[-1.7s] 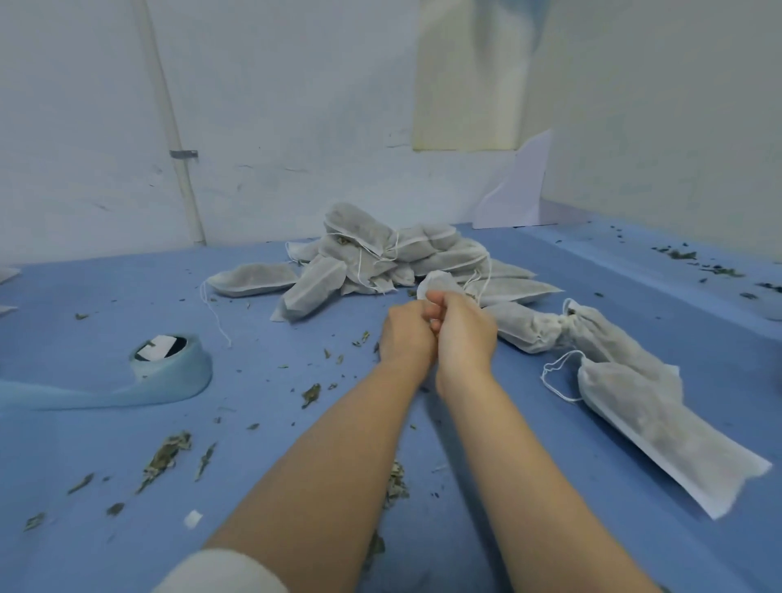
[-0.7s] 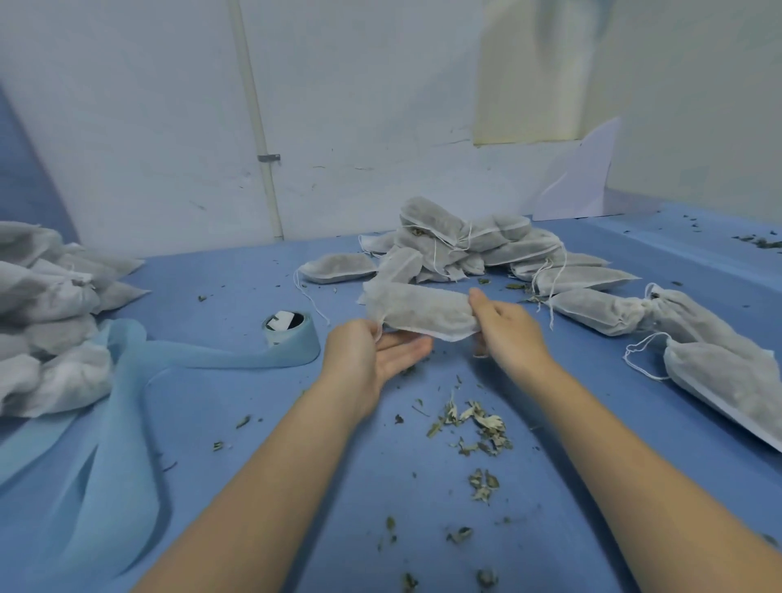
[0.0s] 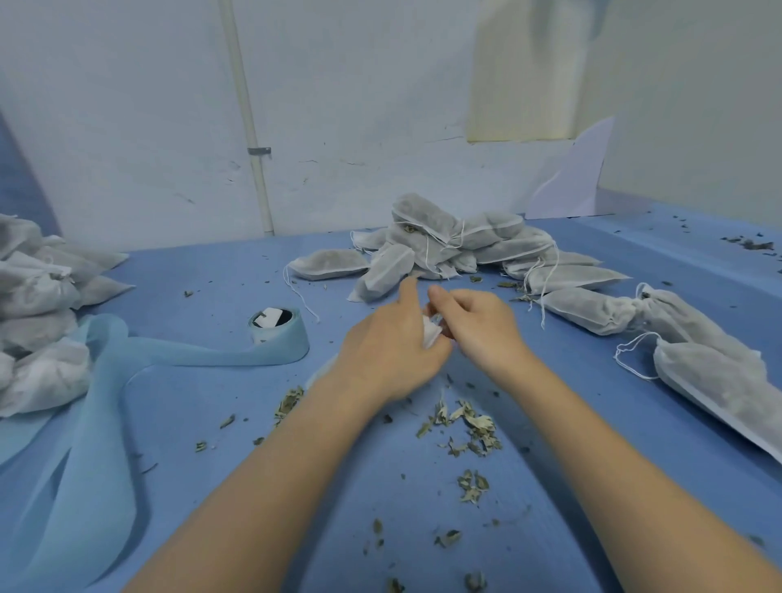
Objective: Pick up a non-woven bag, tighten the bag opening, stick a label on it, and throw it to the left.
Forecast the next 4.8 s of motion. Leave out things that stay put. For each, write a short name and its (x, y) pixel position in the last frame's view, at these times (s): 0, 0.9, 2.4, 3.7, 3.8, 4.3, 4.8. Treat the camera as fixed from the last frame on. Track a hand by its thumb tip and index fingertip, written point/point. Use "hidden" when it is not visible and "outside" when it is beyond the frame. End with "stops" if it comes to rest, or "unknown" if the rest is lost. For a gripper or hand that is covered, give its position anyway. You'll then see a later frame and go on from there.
white non-woven drawstring bag: (428, 333) (356, 389) (308, 394) (378, 390) (399, 426) (413, 364) (392, 320)
left hand: (447, 324)/(420, 274) (386, 307)/(384, 314) (384, 307)/(388, 318) (392, 293)/(399, 303) (381, 294)/(391, 300) (385, 287)/(366, 299) (399, 321)/(394, 309)
right hand: (431, 285)/(428, 324) (406, 320)/(382, 289) (399, 313)/(396, 319) (395, 293)/(391, 304) (396, 294)/(395, 309) (446, 267)/(442, 271) (428, 273)/(425, 276)

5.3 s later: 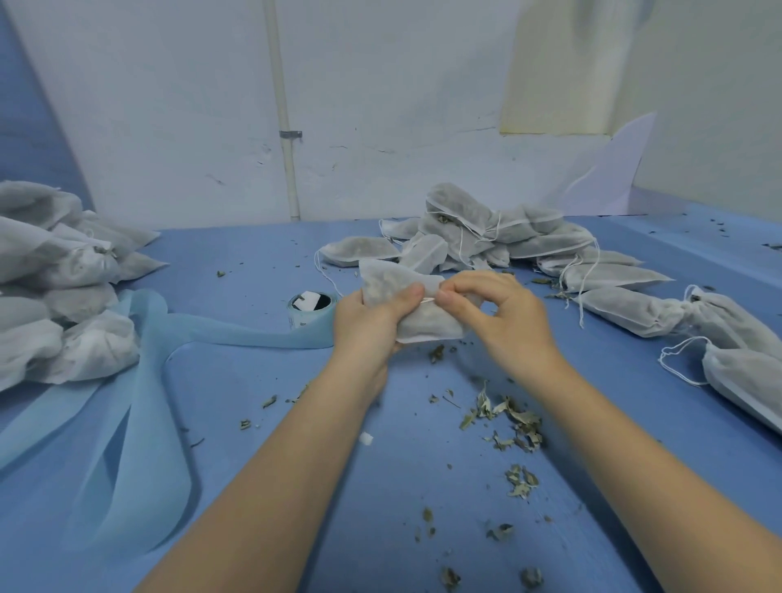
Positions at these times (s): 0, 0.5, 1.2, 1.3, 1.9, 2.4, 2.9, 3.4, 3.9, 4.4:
white non-woven drawstring bag: (413, 303) (274, 257) (285, 277) (283, 276) (292, 275) (296, 277) (306, 282) (306, 281) (307, 258) (354, 277)
label roll with blue backing strip: (312, 318) (312, 317) (311, 318) (309, 322) (313, 322) (319, 324) (328, 325) (326, 326) (334, 323) (334, 323)
small white barcode label: hidden hidden hidden hidden hidden (324, 329) (334, 329) (333, 327) (326, 300) (367, 280)
left hand: (422, 291)/(412, 290) (256, 236)/(248, 261) (271, 260)/(261, 280) (270, 260)/(257, 277) (279, 258)/(268, 273) (281, 261)/(265, 276) (285, 263)/(270, 280) (286, 264)/(271, 286) (307, 249)/(290, 264) (352, 264)/(351, 261)
right hand: (434, 296)/(433, 295) (326, 338)/(338, 284) (284, 334)/(322, 294) (311, 336)/(322, 295) (309, 335)/(322, 293) (311, 341)/(340, 295) (329, 327)/(344, 307) (337, 319)/(347, 322) (319, 295)/(336, 291) (357, 278)/(370, 248)

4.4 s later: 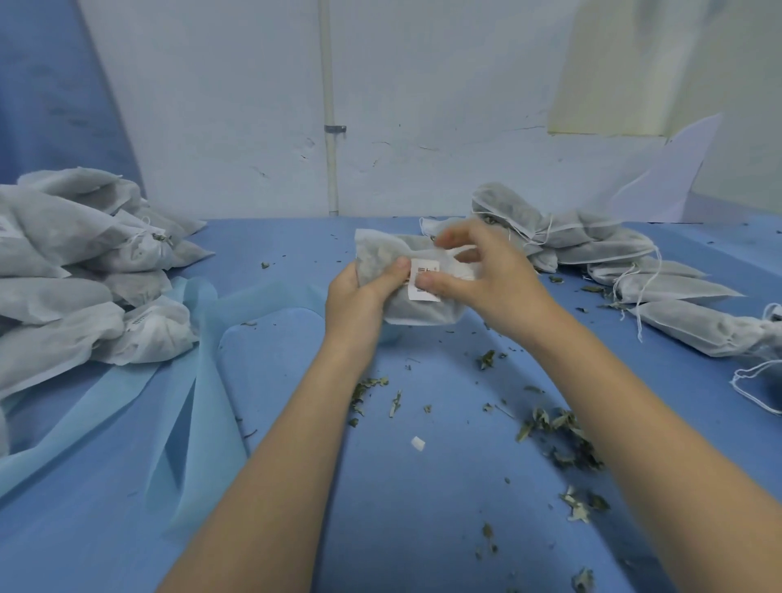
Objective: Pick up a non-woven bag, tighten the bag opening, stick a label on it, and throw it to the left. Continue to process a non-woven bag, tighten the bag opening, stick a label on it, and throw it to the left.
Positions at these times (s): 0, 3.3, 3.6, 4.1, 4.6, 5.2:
white non-woven drawstring bag: hidden (576, 373) (505, 389) (488, 401) (470, 415) (470, 418)
left hand: (409, 263)/(406, 260) (574, 333)/(618, 317) (571, 350)/(554, 314) (561, 325)/(548, 347) (531, 327)/(537, 331) (515, 310)/(525, 330)
right hand: (414, 278)/(428, 248) (645, 288)/(632, 340) (570, 324)/(581, 362) (593, 307)/(606, 355) (559, 343)/(536, 296) (528, 332)/(542, 326)

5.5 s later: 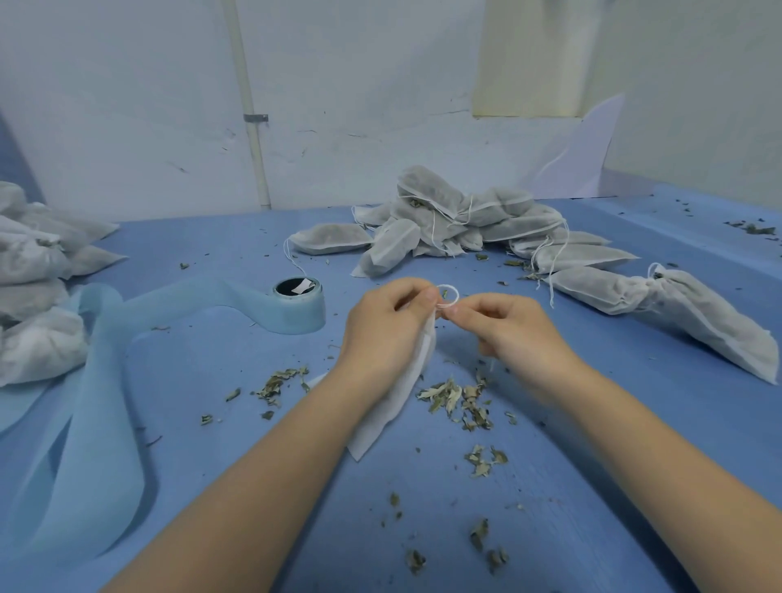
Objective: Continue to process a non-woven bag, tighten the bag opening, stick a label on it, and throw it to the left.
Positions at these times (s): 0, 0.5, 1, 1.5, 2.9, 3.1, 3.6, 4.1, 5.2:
white non-woven drawstring bag: (393, 389) (329, 379) (343, 374) (336, 378) (474, 323) (446, 319) (423, 312) (286, 245) (284, 260)
left hand: (433, 288)/(451, 302) (436, 292)/(435, 306) (441, 309)/(441, 282) (435, 294)/(430, 304) (441, 299)/(448, 336) (428, 308)/(444, 306) (424, 291)/(418, 294) (257, 234)/(256, 251) (247, 248)/(248, 267)
right hand: (440, 302)/(436, 314) (446, 308)/(439, 311) (451, 304)/(440, 308) (449, 299)/(444, 306) (518, 249)/(515, 253) (475, 269)/(476, 268) (442, 300)/(441, 298) (358, 283)/(360, 261) (308, 317)/(319, 290)

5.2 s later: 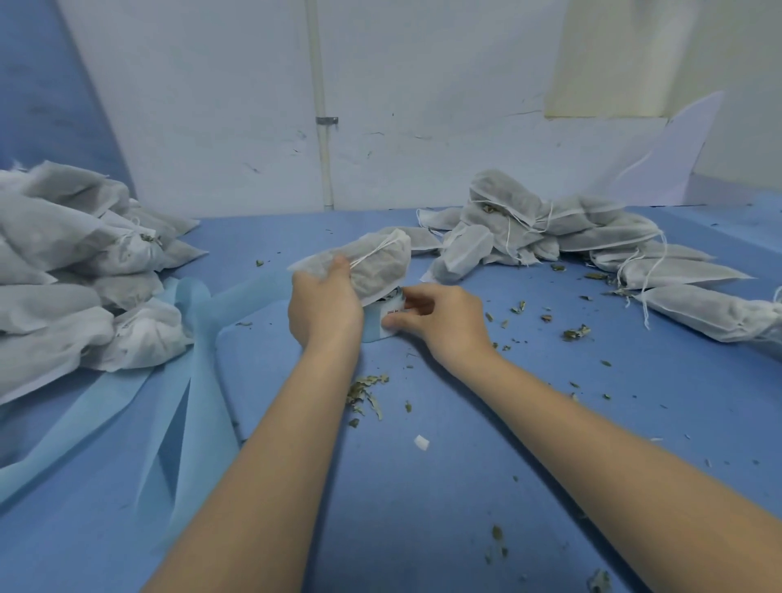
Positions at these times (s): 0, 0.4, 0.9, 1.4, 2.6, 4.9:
white non-woven drawstring bag: (363, 264) (363, 266) (360, 263) (368, 251) (430, 269) hidden
white non-woven drawstring bag: (705, 312) (705, 312) (705, 312) (705, 312) (705, 312) (652, 270)
small white barcode label: (391, 318) (393, 318) (376, 323) (399, 280) (436, 259) hidden
left hand: (331, 251)/(327, 269) (331, 254)/(327, 271) (328, 250)/(321, 266) (362, 238)/(351, 246) (444, 263)/(432, 258) unknown
right hand: (384, 322)/(394, 296) (384, 317)/(400, 314) (353, 336)/(381, 333) (398, 272)/(408, 276) (429, 234)/(429, 238) (744, 234)/(727, 218)

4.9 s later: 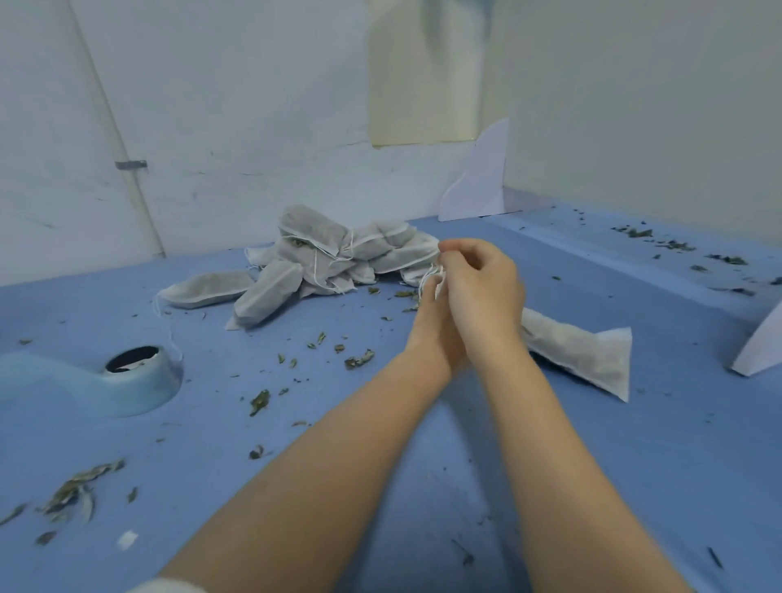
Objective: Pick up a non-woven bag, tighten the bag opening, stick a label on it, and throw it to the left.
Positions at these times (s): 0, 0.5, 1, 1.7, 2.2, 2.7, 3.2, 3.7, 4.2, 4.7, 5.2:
white non-woven drawstring bag: (433, 284) (298, 356) (136, 442) (163, 444) (123, 446) (109, 454) (101, 456) (106, 458) (88, 467) (95, 464) (199, 470)
right hand: (451, 252)/(439, 239) (359, 265)/(355, 317) (272, 343)/(302, 392) (298, 332)/(287, 341) (277, 369)/(237, 324) (261, 356)/(285, 354) (269, 356)/(281, 369) (266, 353)/(269, 357) (261, 353)/(260, 355) (256, 352)/(269, 360) (250, 345)/(248, 362)

